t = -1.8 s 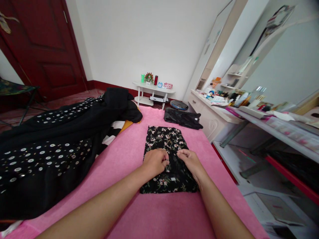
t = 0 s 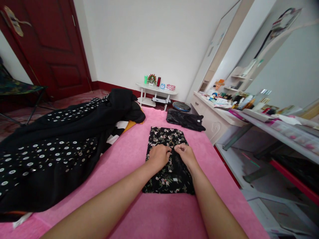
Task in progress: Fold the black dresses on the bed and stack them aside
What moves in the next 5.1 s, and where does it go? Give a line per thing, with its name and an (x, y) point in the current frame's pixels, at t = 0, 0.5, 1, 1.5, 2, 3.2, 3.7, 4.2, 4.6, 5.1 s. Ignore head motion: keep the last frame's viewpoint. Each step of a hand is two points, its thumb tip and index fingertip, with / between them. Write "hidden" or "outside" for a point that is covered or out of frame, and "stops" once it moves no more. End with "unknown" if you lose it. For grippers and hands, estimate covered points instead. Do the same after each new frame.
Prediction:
left hand: (170, 153)/(172, 151) (170, 153)/(170, 153) (171, 151)/(172, 151) (170, 150)/(171, 150) (169, 150)/(171, 150) (170, 151)/(170, 148) (167, 150)/(168, 144) (169, 149)/(166, 142) (169, 150)/(166, 143) (170, 151)/(170, 148)
right hand: (175, 148)/(174, 150) (176, 152)/(177, 156) (174, 150)/(174, 151) (173, 151)/(173, 151) (171, 152)/(173, 151) (172, 153)/(172, 153) (171, 150)/(173, 151) (172, 151)/(173, 150) (172, 148)/(174, 152) (175, 147)/(178, 155)

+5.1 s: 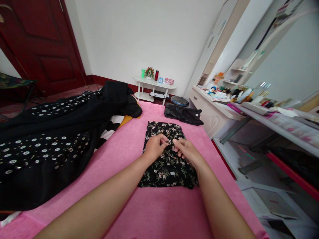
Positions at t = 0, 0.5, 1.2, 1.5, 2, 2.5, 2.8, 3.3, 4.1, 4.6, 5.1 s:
left hand: (167, 145)/(167, 142) (166, 159)/(168, 156) (169, 154)/(168, 153) (169, 154)/(168, 153) (168, 154)/(168, 153) (169, 152)/(169, 152) (169, 152)/(169, 150) (168, 154)/(168, 152) (166, 154)/(167, 151) (169, 150)/(168, 150) (166, 150)/(165, 149)
right hand: (172, 141)/(175, 149) (174, 156)/(172, 155) (175, 151)/(176, 152) (177, 151)/(174, 150) (175, 151)/(174, 150) (173, 149)/(174, 150) (171, 150)/(172, 150) (170, 151)/(171, 151) stops

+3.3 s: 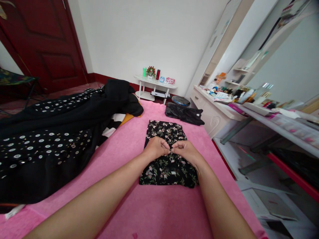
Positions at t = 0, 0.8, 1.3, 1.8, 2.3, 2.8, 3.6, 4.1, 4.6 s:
black floral dress: (168, 156) (167, 156) (167, 156) (168, 155) (170, 155) (171, 150) (182, 109) (181, 112) (182, 113)
left hand: (169, 153)/(169, 151) (166, 152)/(168, 150) (170, 149)/(169, 149) (166, 148)/(166, 148) (157, 136)/(153, 128) (176, 137)/(174, 134) (150, 129)/(151, 128) (152, 132)/(154, 130) (153, 133)/(155, 132)
right hand: (171, 150)/(172, 150) (170, 152)/(171, 151) (170, 154)/(172, 148) (171, 152)/(172, 150) (183, 144)/(190, 142) (164, 152)/(172, 139) (190, 104)/(186, 97) (187, 116)/(185, 107) (181, 122)/(186, 114)

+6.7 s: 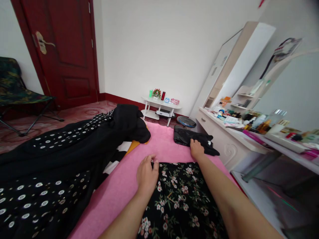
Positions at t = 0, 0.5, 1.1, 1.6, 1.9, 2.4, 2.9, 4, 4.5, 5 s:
black floral dress: (180, 201) (180, 201) (179, 213) (173, 206) (171, 196) (168, 190) (168, 186) (197, 144) stops
left hand: (155, 161)/(156, 156) (155, 161)/(156, 157) (160, 166)/(151, 153) (148, 165)/(148, 154) (145, 161)/(145, 153) (146, 161)/(146, 154) (145, 156)/(144, 152) (148, 160)/(148, 154) (150, 162)/(151, 157) (160, 192)/(158, 175)
right hand: (194, 144)/(191, 141) (196, 146)/(193, 146) (180, 170)/(183, 159) outside/(173, 213) (191, 216)/(175, 195) (185, 193)/(171, 187) (174, 186)/(172, 171) (176, 145)/(178, 135) (176, 176)/(178, 164) (177, 197)/(181, 181)

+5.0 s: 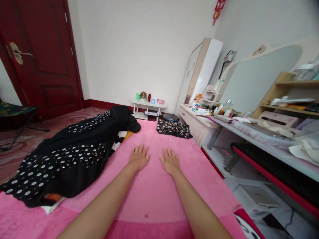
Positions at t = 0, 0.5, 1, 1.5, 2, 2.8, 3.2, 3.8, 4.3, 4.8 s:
black dress with polka-dot sleeves: (75, 145) (75, 145) (75, 145) (84, 143) (126, 127) (137, 145) stops
left hand: (150, 154)/(148, 147) (150, 170)/(148, 160) (107, 129)/(100, 118) (96, 133)/(88, 130) (158, 91)/(153, 86) (158, 159)/(157, 151) stops
right hand: (160, 155)/(164, 149) (167, 156)/(165, 153) (167, 155)/(165, 153) (167, 156)/(164, 153) (176, 150)/(174, 149) (172, 150)/(171, 150) (171, 151)/(170, 150) (171, 151)/(170, 150) (171, 151)/(170, 150) (164, 154)/(166, 145)

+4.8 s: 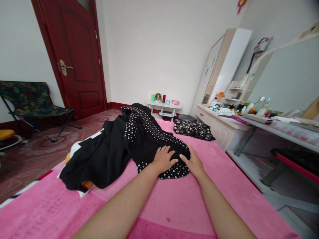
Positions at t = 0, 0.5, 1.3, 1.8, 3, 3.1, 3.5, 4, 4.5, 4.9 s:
black dress with polka-dot sleeves: (154, 143) (186, 149) (183, 172) (184, 179) (184, 179) (182, 176) (180, 191) (181, 195) (174, 186) (172, 182)
plain black garment: (101, 156) (101, 156) (101, 156) (101, 156) (101, 156) (101, 156) (101, 156) (101, 156) (112, 154) hidden
left hand: (178, 160)/(175, 152) (166, 145)/(165, 139) (215, 238)/(199, 217) (167, 152)/(169, 142) (209, 232)/outside (210, 221)/(197, 224) (170, 156)/(164, 142) (173, 177)/(174, 165) (137, 186)/(136, 175) unknown
right hand: (183, 155)/(186, 145) (232, 160)/(236, 156) (178, 158)/(182, 142) (180, 163)/(177, 159) (219, 158)/(210, 158) unknown

